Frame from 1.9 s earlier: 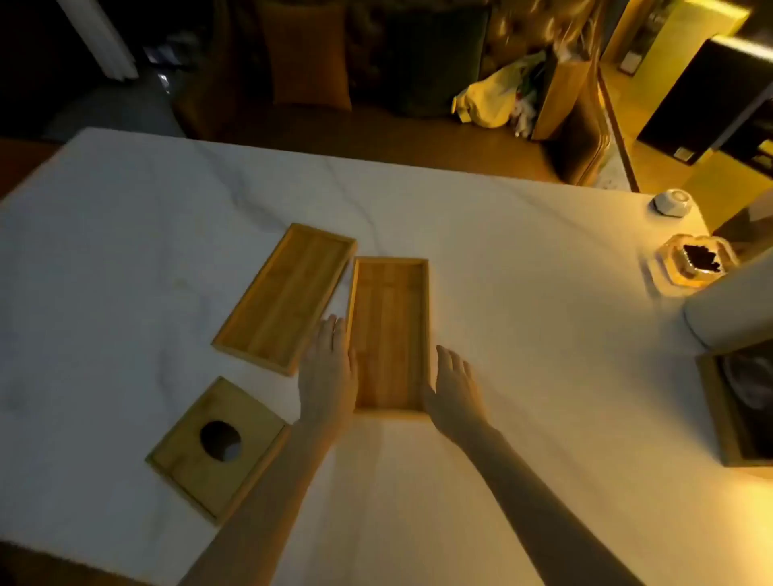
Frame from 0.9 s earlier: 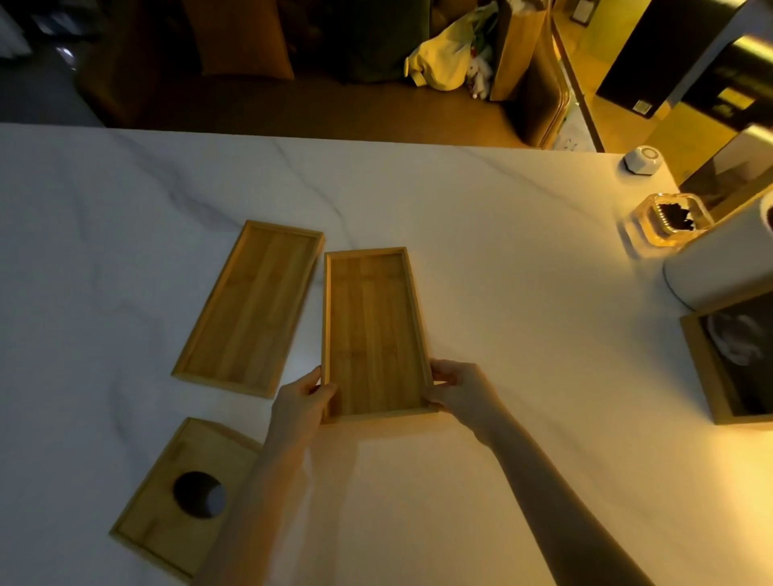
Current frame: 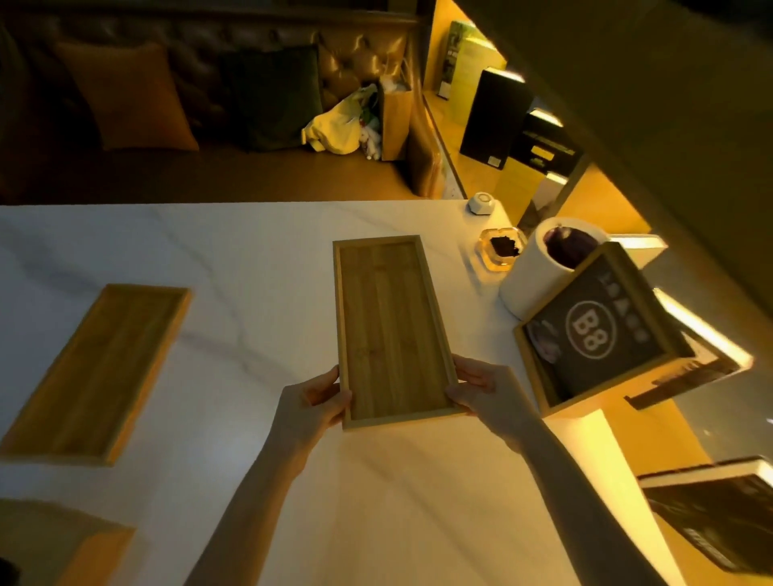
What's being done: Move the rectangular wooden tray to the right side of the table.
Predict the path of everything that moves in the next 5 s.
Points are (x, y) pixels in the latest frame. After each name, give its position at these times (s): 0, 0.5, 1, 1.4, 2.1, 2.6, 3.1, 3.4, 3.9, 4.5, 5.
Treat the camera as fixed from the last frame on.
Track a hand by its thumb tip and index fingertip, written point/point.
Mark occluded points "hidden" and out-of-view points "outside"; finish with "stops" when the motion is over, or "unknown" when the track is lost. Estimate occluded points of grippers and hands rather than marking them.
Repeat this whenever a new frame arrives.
rectangular wooden tray: (391, 329) (466, 340) (470, 337) (474, 338) (472, 339) (477, 338) stops
left hand: (348, 390)/(350, 368) (425, 377)/(423, 360) (434, 368)/(427, 353) (444, 377)/(440, 367) (447, 381)/(439, 367) (453, 404)/(434, 380) (463, 412)/(444, 374) (469, 415)/(450, 378) stops
right hand: (447, 386)/(440, 354) (511, 394)/(506, 372) (513, 389)/(509, 372) (523, 391)/(518, 374) (515, 402)/(512, 390) (485, 436)/(501, 399) (499, 436)/(508, 403) (502, 434)/(514, 407) (507, 435)/(515, 413) (514, 444)/(518, 406) (505, 431)/(513, 406)

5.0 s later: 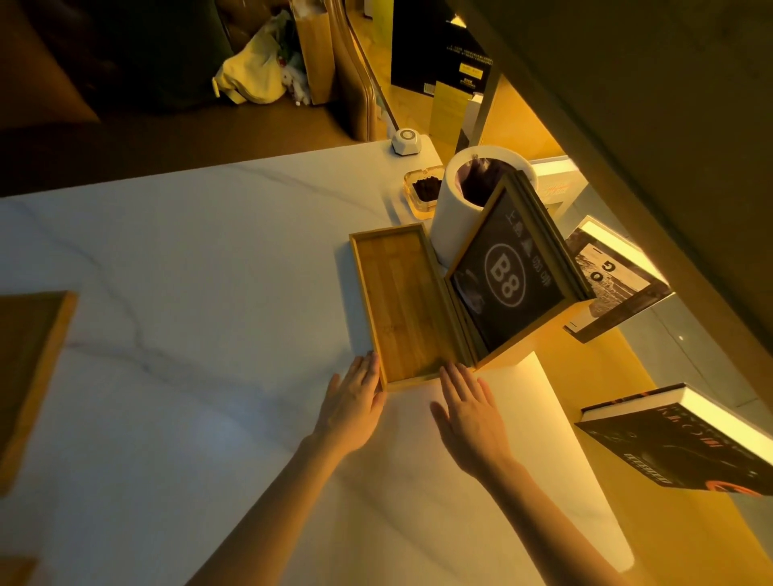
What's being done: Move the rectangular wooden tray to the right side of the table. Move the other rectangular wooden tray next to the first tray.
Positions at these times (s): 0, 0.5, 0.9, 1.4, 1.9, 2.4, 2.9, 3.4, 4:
rectangular wooden tray: (24, 375) (24, 375) (24, 375) (24, 375) (16, 388) (13, 389) outside (94, 303) (280, 300)
left hand: (386, 388)/(376, 349) (311, 344)/(308, 353) (41, 365)/(52, 340) outside outside outside outside outside (211, 365)/(218, 336)
right hand: (428, 396)/(440, 367) (363, 331)/(373, 340) (172, 330)/(190, 326) outside/(19, 375) outside/(22, 434) outside outside (113, 379)/(125, 339) (322, 372)/(315, 340)

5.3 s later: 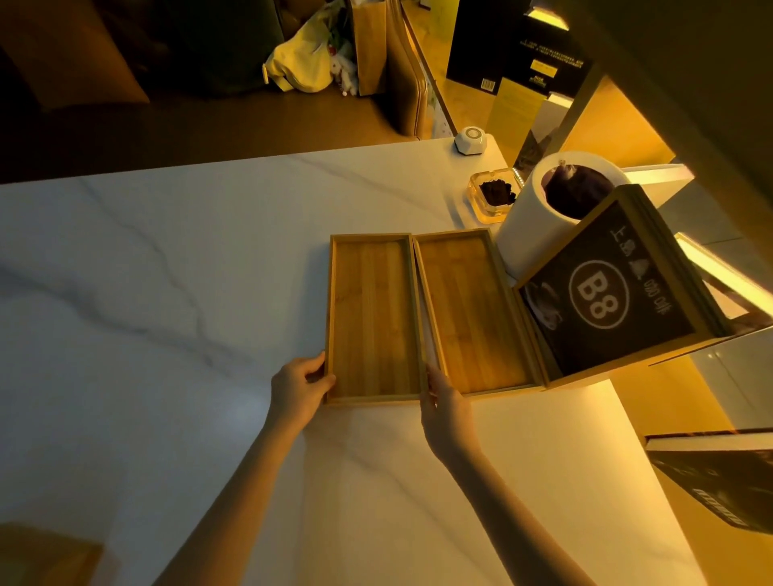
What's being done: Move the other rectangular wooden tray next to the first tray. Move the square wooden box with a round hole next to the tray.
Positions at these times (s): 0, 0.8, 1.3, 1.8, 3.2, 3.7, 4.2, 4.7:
square wooden box with round hole: (46, 558) (46, 558) (46, 558) (46, 558) (46, 558) (46, 558) outside (115, 520)
left hand: (333, 373)/(325, 349) (354, 407)/(331, 382) (368, 424)/(340, 390) (376, 425)/(348, 392) (234, 450)/(243, 447) outside outside outside
right hand: (424, 386)/(427, 358) (401, 454)/(410, 404) (412, 455)/(424, 406) (422, 455)/(431, 406) (316, 407)/(327, 411) (27, 567)/(51, 487) outside/(66, 530) (97, 556)/(138, 510)

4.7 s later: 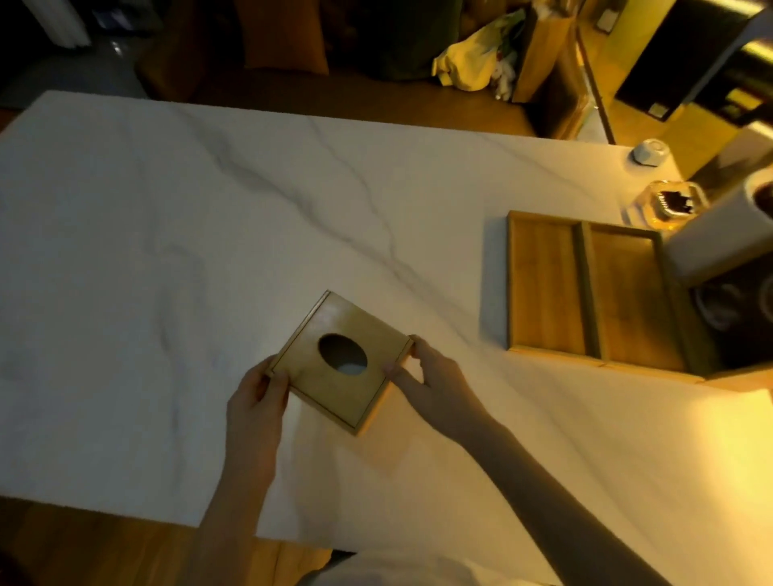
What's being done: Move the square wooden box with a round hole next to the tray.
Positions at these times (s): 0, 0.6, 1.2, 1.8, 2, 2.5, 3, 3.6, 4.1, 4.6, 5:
square wooden box with round hole: (342, 359) (605, 377) (672, 441) (685, 445) (685, 444) (694, 447) (694, 446) (744, 441) outside outside outside
left hand: (283, 367)/(289, 352) (567, 359)/(562, 346) (642, 430)/(621, 414) (668, 443)/(617, 389) (682, 464)/(620, 402) (682, 438)/(643, 373) (664, 434)/(636, 443) (708, 420)/(681, 433) (761, 421)/(748, 442) (771, 418)/(764, 442) outside/(769, 439)
right hand: (383, 356)/(392, 344) (691, 402)/(682, 380) (755, 463)/(742, 440) (754, 468)/outside (756, 471)/(763, 429) (741, 489)/(744, 466) (742, 491)/(747, 469) outside outside outside outside

